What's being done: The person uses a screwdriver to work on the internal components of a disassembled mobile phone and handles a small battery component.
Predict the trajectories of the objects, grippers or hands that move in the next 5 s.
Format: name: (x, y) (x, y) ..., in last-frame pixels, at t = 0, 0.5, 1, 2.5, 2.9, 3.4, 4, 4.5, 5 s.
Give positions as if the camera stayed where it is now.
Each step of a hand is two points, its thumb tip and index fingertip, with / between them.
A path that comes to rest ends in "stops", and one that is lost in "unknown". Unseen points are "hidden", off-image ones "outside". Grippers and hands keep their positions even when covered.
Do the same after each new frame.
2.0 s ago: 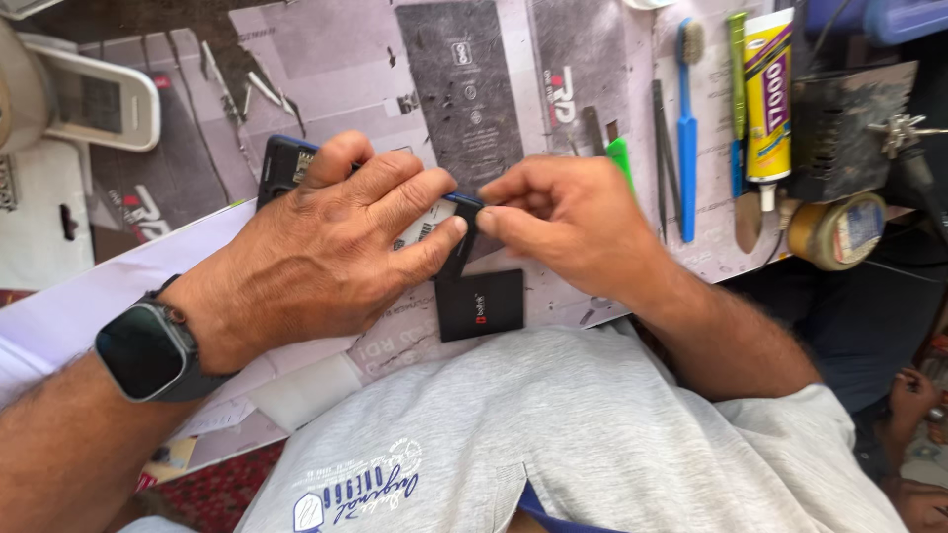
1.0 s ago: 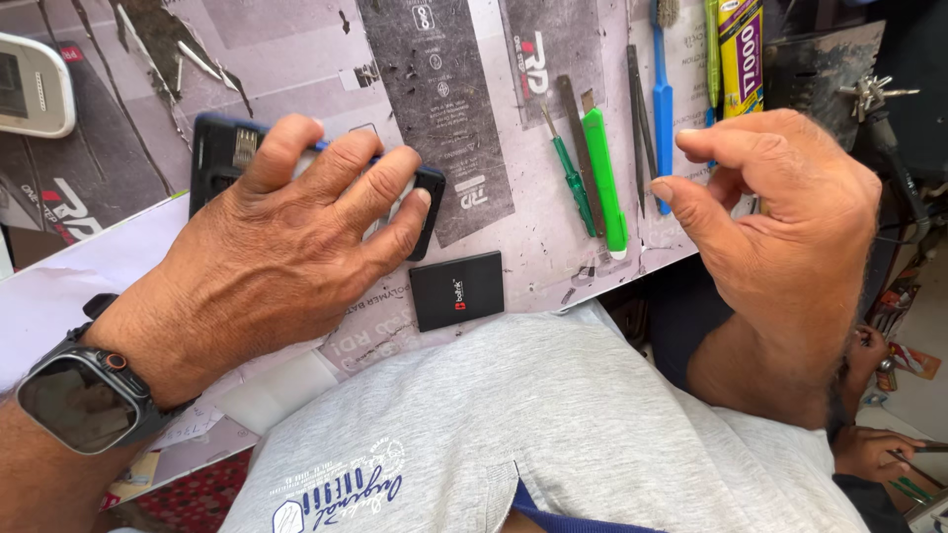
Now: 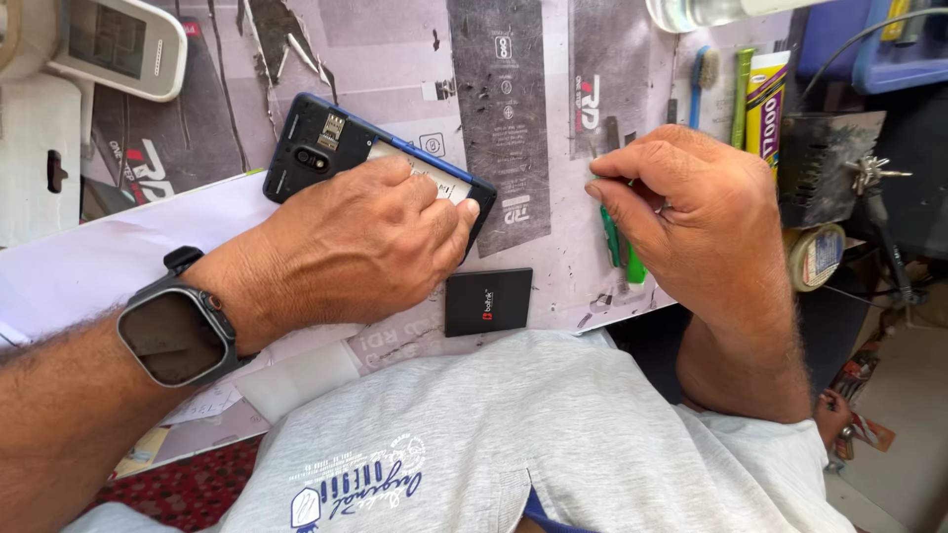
lime green precision screwdriver: (739, 113) (739, 113) (739, 113) (663, 137) (572, 110) (567, 98) (608, 146) (608, 164) (587, 182)
blue and black opened mobile phone: (379, 175) (388, 192) (395, 140) (381, 166) (375, 158) stops
left hand: (441, 242)/(459, 198) (441, 261)/(451, 229) (468, 225)/(488, 161) (453, 238)/(467, 191) (446, 225)/(465, 189) (443, 227)/(466, 191) (443, 222)/(467, 185) (445, 218)/(472, 185) (449, 214)/(463, 184)
right hand: (595, 186)/(603, 166) (572, 204)/(582, 189) (899, 198)/(920, 183) (687, 137)/(758, 59) (584, 115)/(651, 56) (578, 98)/(643, 45) (618, 157)/(693, 99) (617, 176)/(691, 118) (602, 195)/(655, 144)

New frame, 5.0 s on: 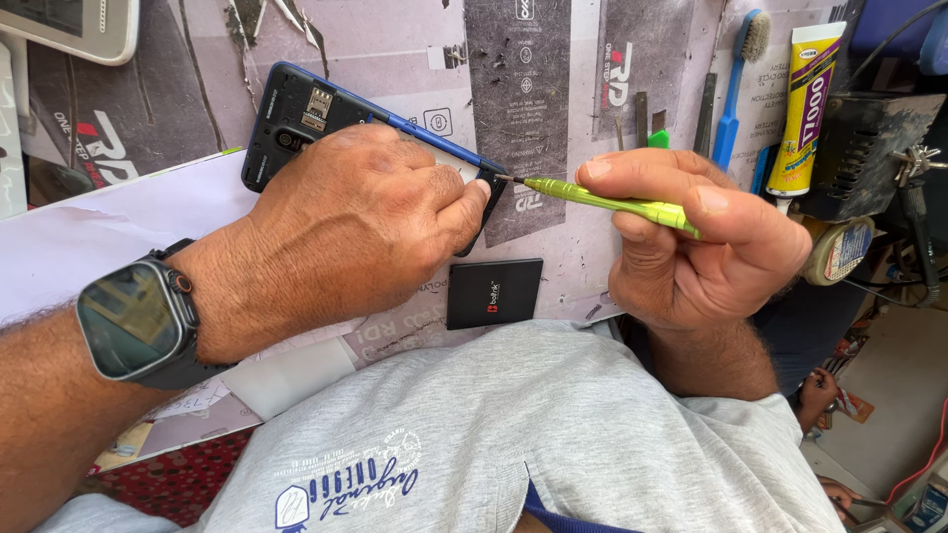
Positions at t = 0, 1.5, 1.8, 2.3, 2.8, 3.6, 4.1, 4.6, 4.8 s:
lime green precision screwdriver: (607, 200) (616, 223) (619, 220) (625, 211) (629, 218) (620, 215) (616, 212) stops
left hand: (451, 224)/(469, 191) (471, 223)/(456, 209) (469, 215)/(455, 211) (478, 224)/(471, 210) (482, 223)/(464, 213) (471, 215)/(461, 207) (481, 210)/(463, 212) (478, 203)/(460, 205) (473, 203)/(457, 206)
right hand: (628, 223)/(699, 178) (666, 253)/(752, 198) (669, 252)/(758, 192) (678, 241)/(757, 178) (681, 249)/(771, 185) (660, 241)/(749, 179) (645, 226)/(746, 170) (648, 217)/(748, 161) (643, 224)/(747, 170)

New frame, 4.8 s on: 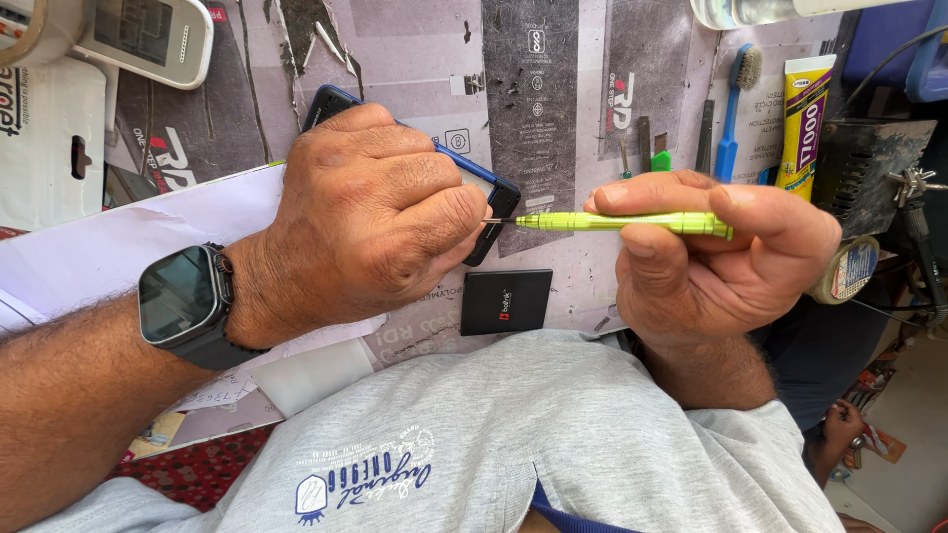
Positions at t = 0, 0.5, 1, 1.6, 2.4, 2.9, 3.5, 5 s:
lime green precision screwdriver: (610, 222) (598, 241) (621, 228) (590, 216) (584, 211) (581, 211) (564, 209) hidden
left hand: (478, 215)/(463, 217) (477, 208)/(461, 205) (470, 252)/(457, 225) (458, 265)/(470, 213) (452, 260)/(465, 217) (455, 263)/(461, 219) (451, 253)/(476, 202) (447, 257)/(483, 205)
right hand: (637, 237)/(733, 187) (592, 258)/(689, 215) (623, 251)/(735, 220) (583, 231)/(644, 197) (575, 228)/(635, 192) (572, 226)/(627, 187) (546, 240)/(596, 197) (525, 230)/(539, 212)

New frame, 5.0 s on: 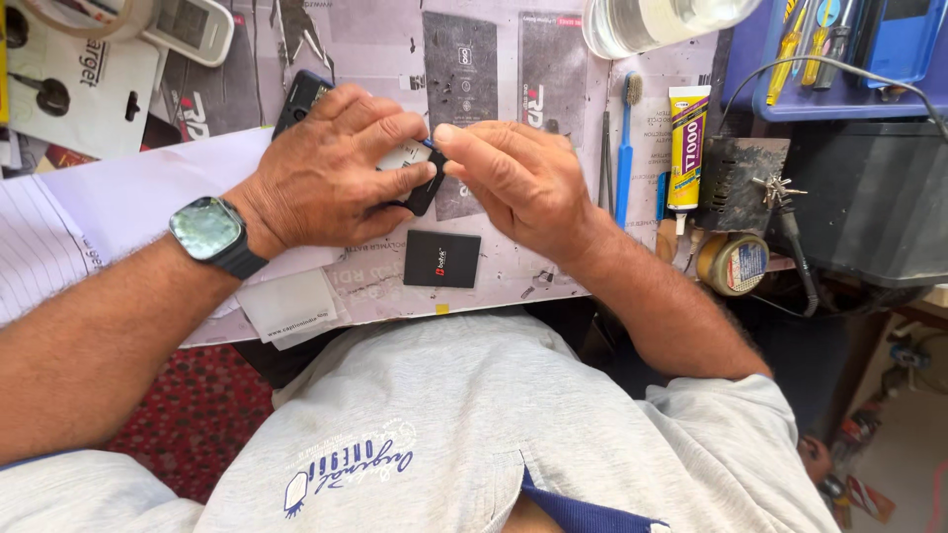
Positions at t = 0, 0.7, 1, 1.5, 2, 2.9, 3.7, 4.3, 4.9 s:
lime green precision screwdriver: hidden (481, 168) (484, 161) (489, 148) (466, 158) (462, 158) (479, 154) stops
blue and black opened mobile phone: (360, 142) (380, 148) stops
left hand: (405, 218)/(430, 170) (423, 221)/(448, 183) stops
right hand: (445, 163)/(439, 128) (461, 156)/(449, 131) (461, 176)/(465, 140) (490, 150)/(482, 123) (465, 169)/(463, 131) (459, 156)/(468, 112) (469, 157)/(469, 119) (458, 157)/(459, 120) (451, 161)/(464, 125)

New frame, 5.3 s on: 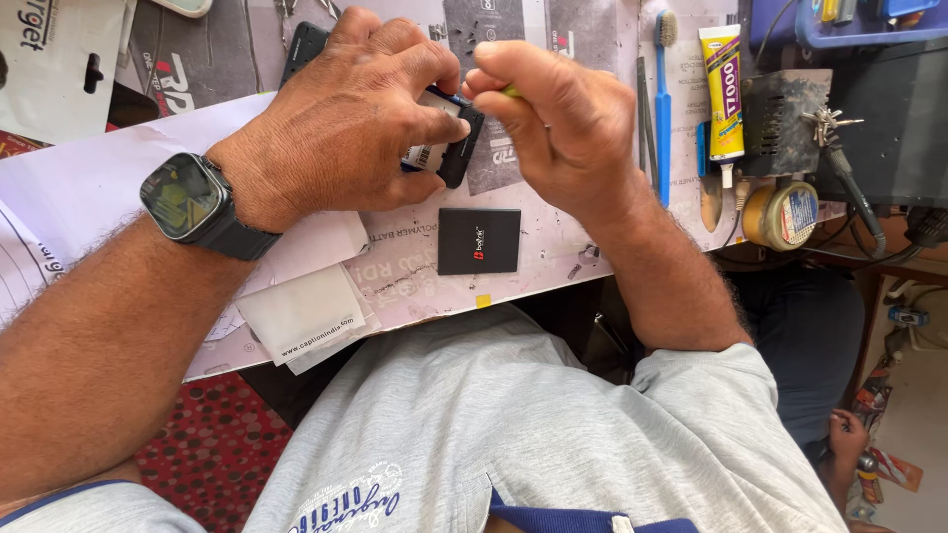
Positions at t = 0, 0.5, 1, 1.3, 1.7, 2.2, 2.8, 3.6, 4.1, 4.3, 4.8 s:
lime green precision screwdriver: (511, 90) (547, 31) (533, 4) (534, 2) (555, 49) (545, 63) (568, 67) (572, 62) (574, 69) (591, 85) (567, 91)
left hand: (431, 182)/(458, 136) (426, 182)/(454, 138) (430, 181)/(458, 131) (430, 180)/(458, 130) (448, 130)/(454, 88) (441, 94)/(436, 103) (452, 109)/(433, 128) (462, 114)/(440, 129) (444, 128)/(440, 96) (438, 161)/(455, 118) (429, 178)/(463, 136)
right hand: (480, 95)/(492, 48) (537, 26)/outside (519, 4)/outside outside (543, 46)/outside (534, 64)/outside (566, 70)/outside (573, 63)/outside (574, 73)/outside (588, 88)/(668, 6) (547, 102)/(607, 28)

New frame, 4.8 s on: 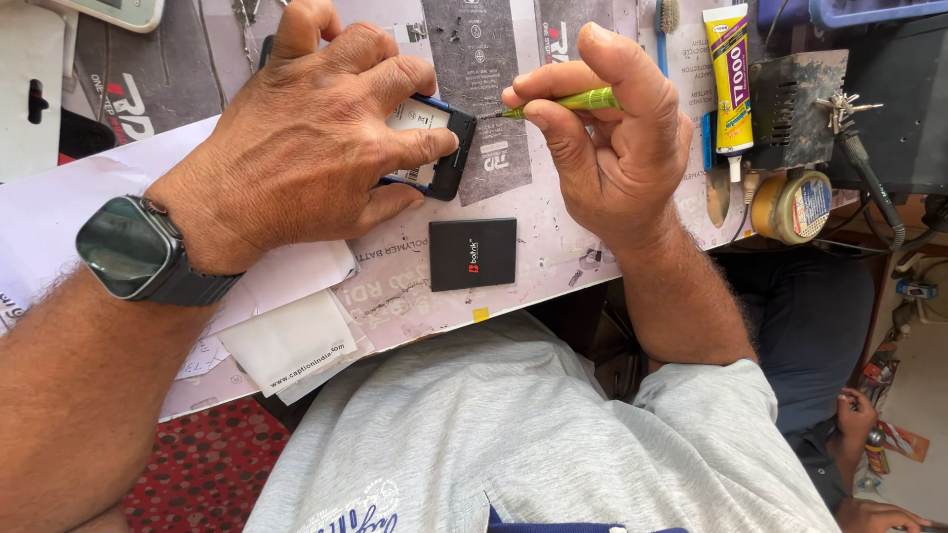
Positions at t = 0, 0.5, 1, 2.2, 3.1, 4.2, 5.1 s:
lime green precision screwdriver: (555, 105) (548, 100) (546, 104) (523, 108) (523, 114) (527, 108) (534, 104)
right hand: (535, 115)/(599, 37) (523, 106)/(572, 30) (524, 111)/(573, 40) (507, 119)/(537, 52) (517, 124)/(528, 62) (510, 112)/(535, 50) (514, 108)/(548, 48)

